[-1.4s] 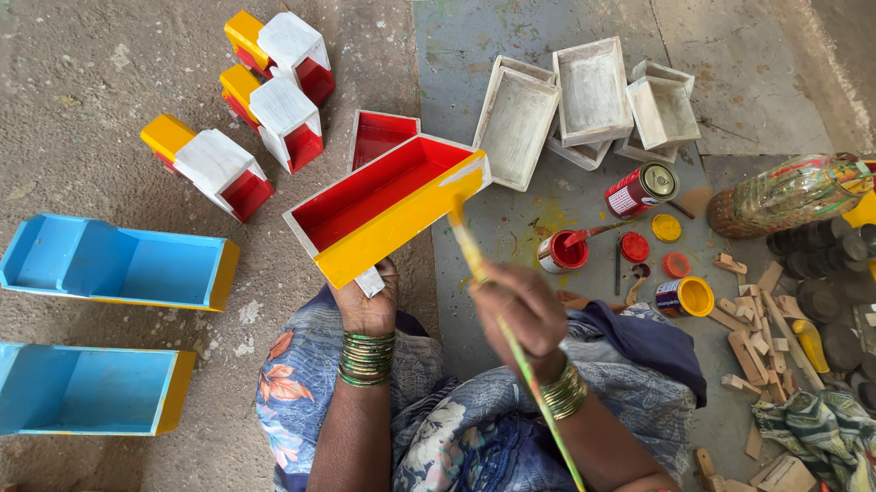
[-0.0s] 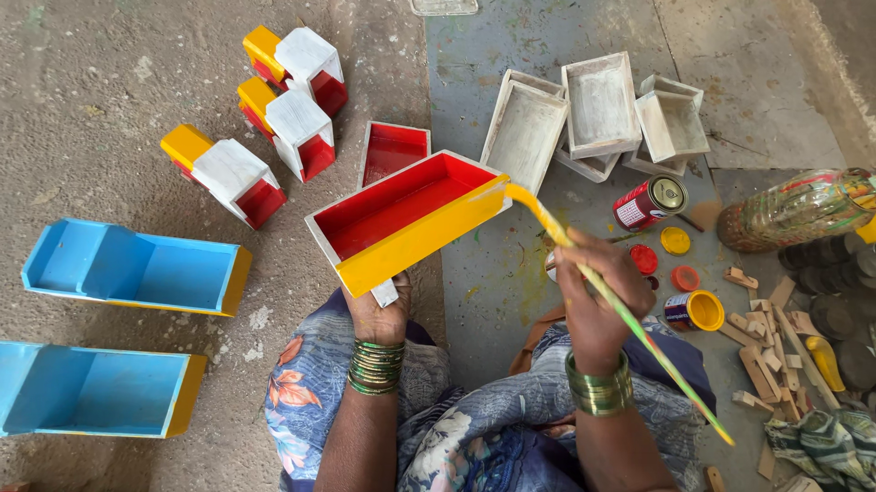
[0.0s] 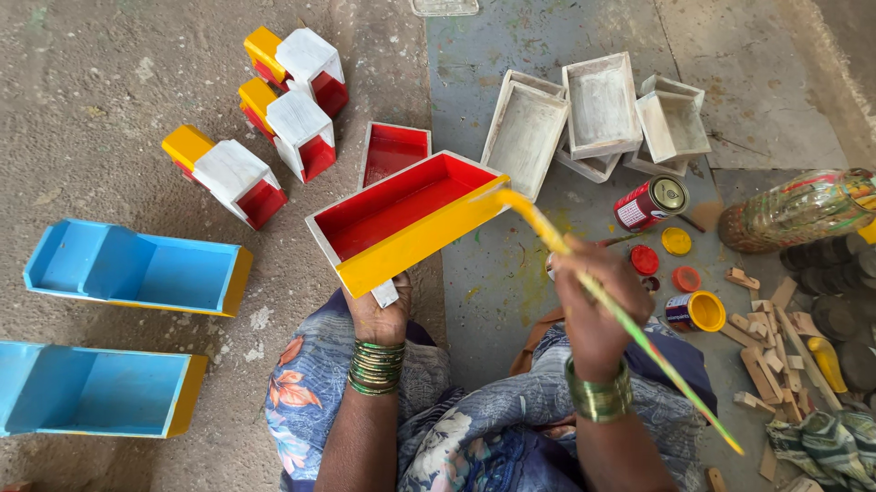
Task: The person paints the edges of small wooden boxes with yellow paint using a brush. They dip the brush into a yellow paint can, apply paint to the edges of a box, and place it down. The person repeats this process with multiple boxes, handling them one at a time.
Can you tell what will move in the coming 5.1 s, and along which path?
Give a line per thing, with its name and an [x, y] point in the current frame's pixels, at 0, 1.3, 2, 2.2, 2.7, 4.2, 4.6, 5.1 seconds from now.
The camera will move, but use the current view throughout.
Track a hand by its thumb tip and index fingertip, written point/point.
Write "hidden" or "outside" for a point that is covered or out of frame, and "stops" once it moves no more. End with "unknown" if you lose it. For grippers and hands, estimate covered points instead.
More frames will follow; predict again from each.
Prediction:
red and yellow wooden box: [408, 221] [405, 224] [394, 227] [393, 228] [393, 227] [387, 228] [390, 229] [394, 227]
long green and yellow paintbrush: [619, 312] [617, 303] [532, 328] [510, 347] [581, 329] [617, 312] [617, 330] [649, 321]
left hand: [348, 257]/[370, 244] [346, 262]/[363, 250] [338, 260]/[358, 252] [339, 262]/[358, 253] stops
right hand: [554, 260]/[566, 255] [551, 251]/[563, 245] [511, 267]/[518, 262] [479, 284]/[484, 279] [521, 265]/[532, 263] [552, 264]/[564, 263] [547, 282]/[562, 284] [577, 278]/[593, 281]

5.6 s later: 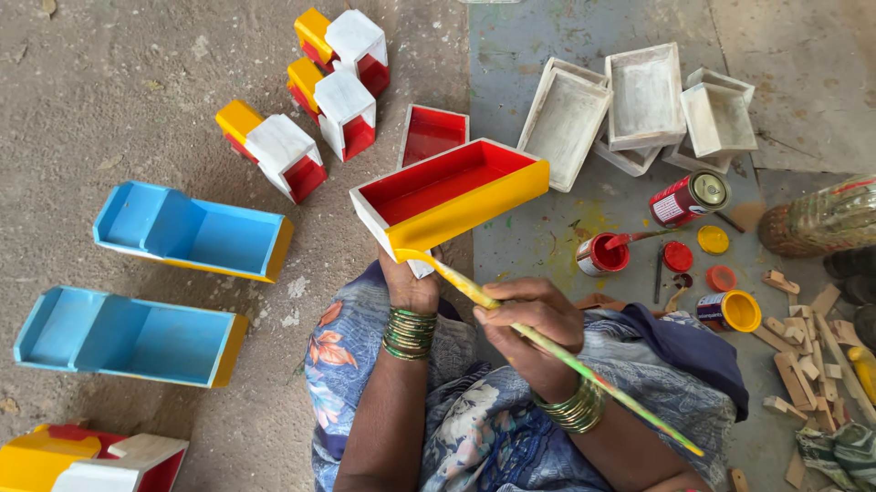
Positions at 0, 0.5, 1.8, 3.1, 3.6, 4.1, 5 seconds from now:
red and yellow wooden box: [449, 195] [445, 200] [446, 197] [449, 198] [436, 205] [434, 205] [458, 201]
long green and yellow paintbrush: [550, 347] [602, 293] [591, 294] [563, 308] [676, 278] [624, 284] [570, 326]
right hand: [478, 314]/[493, 314] [532, 254]/[544, 253] [521, 263]/[534, 261] [496, 284]/[510, 281] [614, 246]/[630, 245] [575, 261]/[590, 263] [503, 304]/[519, 301]

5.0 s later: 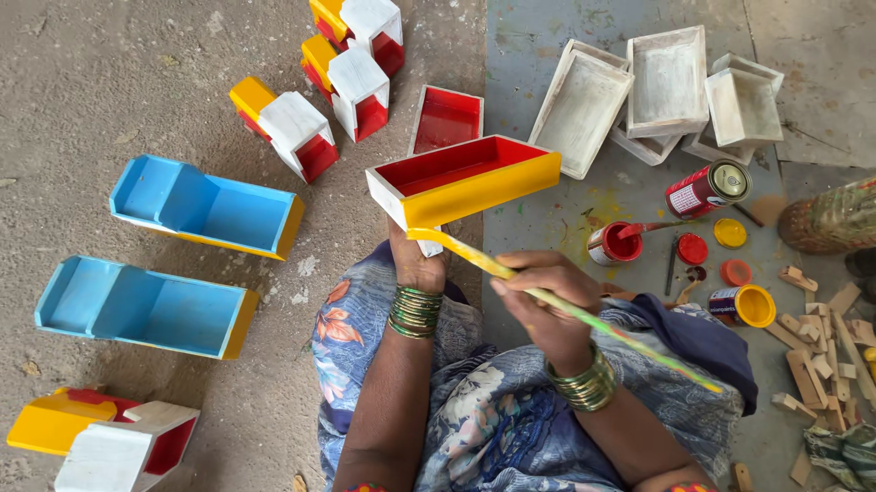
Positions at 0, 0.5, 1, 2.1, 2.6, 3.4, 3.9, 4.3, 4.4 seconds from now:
red and yellow wooden box: [463, 182] [430, 190] [387, 176] [435, 189] [478, 180] stops
long green and yellow paintbrush: [567, 306] [803, 307] [845, 363] outside [678, 241] [602, 221] [568, 203] [563, 203] [580, 199]
left hand: [390, 201]/[416, 184] [369, 217]/[388, 209] [343, 200]/[362, 204] [379, 213]/[395, 212] [410, 199]/[426, 187] [406, 192]/[430, 177] stops
right hand: [500, 282]/[517, 279] [736, 266]/[763, 267] [805, 338]/[818, 340] [871, 317]/outside [663, 240]/[678, 229] [562, 217]/[567, 209] [549, 205]/[563, 192] [543, 203]/[560, 191] [560, 199]/[575, 188]

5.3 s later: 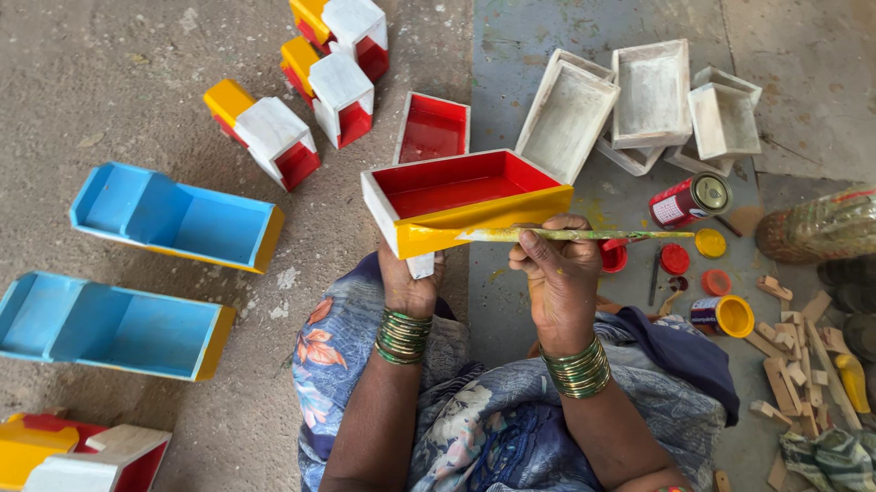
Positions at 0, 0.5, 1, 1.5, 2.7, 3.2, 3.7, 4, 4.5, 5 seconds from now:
red and yellow wooden box: [465, 201] [450, 204] [453, 200] [447, 203] [371, 194] [396, 225] [491, 224] [540, 241] [546, 251] [511, 258]
long green and yellow paintbrush: [554, 235] [665, 232] [629, 257] [594, 246] outside [810, 417] [797, 399] [873, 439] stops
left hand: [384, 218]/[414, 206] [376, 228]/[397, 219] [380, 223]/[402, 211] [376, 227]/[393, 218] [325, 222]/[342, 230] [337, 241]/[359, 236] [434, 254]/[455, 240] [539, 279]/[524, 243] [567, 328]/[533, 276] [475, 317]/[501, 302]
right hand: [534, 235]/[550, 223] [623, 229]/[642, 224] [598, 253]/[617, 247] [557, 243]/[573, 234] outside [781, 384]/[772, 380] [790, 414]/[773, 416] [778, 407]/[772, 402] [576, 316]/[566, 293] [581, 322]/[569, 295]

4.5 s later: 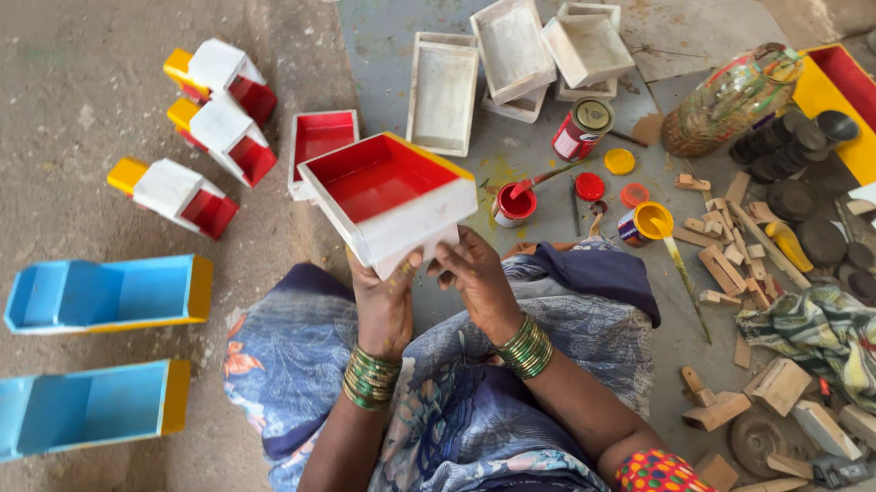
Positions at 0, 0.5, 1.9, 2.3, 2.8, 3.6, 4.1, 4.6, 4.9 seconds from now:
red and yellow wooden box: [389, 198] [379, 218] [301, 206] [299, 207] [288, 211] [298, 206] [306, 200] [302, 206] [352, 205]
long green and yellow paintbrush: [682, 273] [682, 273] [770, 223] [693, 198] [688, 182] [696, 190] [677, 207] [726, 197] [788, 217]
left hand: [416, 258]/[379, 223] [374, 283]/[386, 260] [323, 226]/[302, 206] [323, 221]/[299, 207] [312, 229]/[296, 218] [322, 227]/[301, 213] [333, 223]/[299, 203] [328, 238]/[312, 220] [367, 242]/[360, 228]
right hand: [443, 249]/[439, 233] [457, 254]/[447, 235] [707, 228]/[721, 224] [667, 221]/[686, 206] [656, 215]/[676, 202] [665, 211]/[674, 203] [654, 219]/[663, 213] [685, 214]/[691, 210] [761, 207]/[767, 208]

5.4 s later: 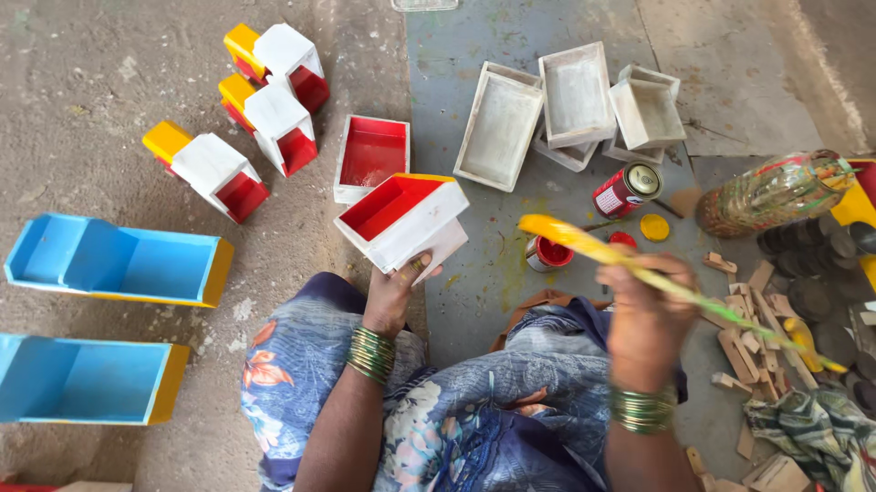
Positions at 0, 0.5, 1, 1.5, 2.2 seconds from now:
long green and yellow paintbrush: [680, 291] [488, 317] [505, 345] [519, 320] [565, 276]
right hand: [620, 275]/[642, 266] [458, 260]/[458, 257] [444, 288]/[447, 286] [483, 255]/[484, 251] [506, 234]/[512, 227]

